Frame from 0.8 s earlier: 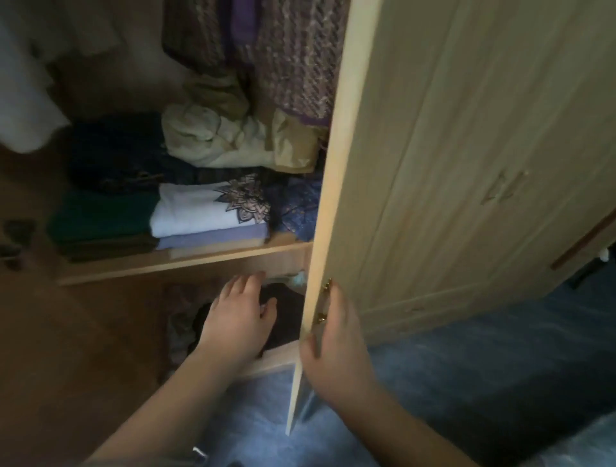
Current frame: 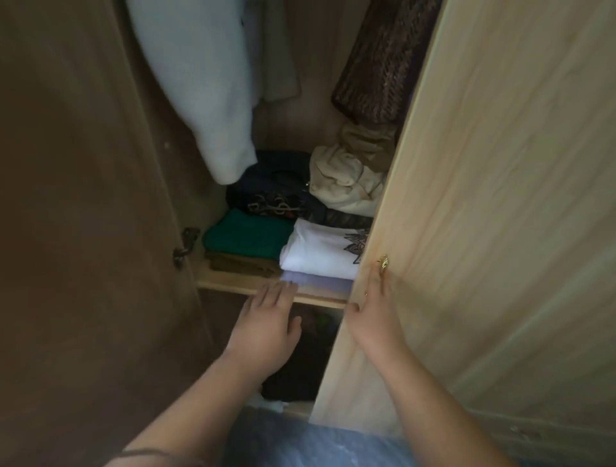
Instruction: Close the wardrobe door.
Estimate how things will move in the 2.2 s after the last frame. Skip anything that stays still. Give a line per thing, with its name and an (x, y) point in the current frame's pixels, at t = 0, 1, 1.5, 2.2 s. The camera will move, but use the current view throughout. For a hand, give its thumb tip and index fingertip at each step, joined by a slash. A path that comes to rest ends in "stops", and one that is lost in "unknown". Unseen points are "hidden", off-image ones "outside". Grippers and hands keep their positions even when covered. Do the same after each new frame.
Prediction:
light wooden wardrobe door: (462, 226) outside outside (528, 205)
light wooden wardrobe door: (82, 250) (69, 238) (193, 243) (259, 174)
left hand: (297, 316)/(292, 281) outside (103, 466)/(132, 400) (364, 253)/(324, 215)
right hand: (353, 302)/(379, 261) outside/(100, 419) (240, 442)/(246, 380) (413, 292)/(414, 247)

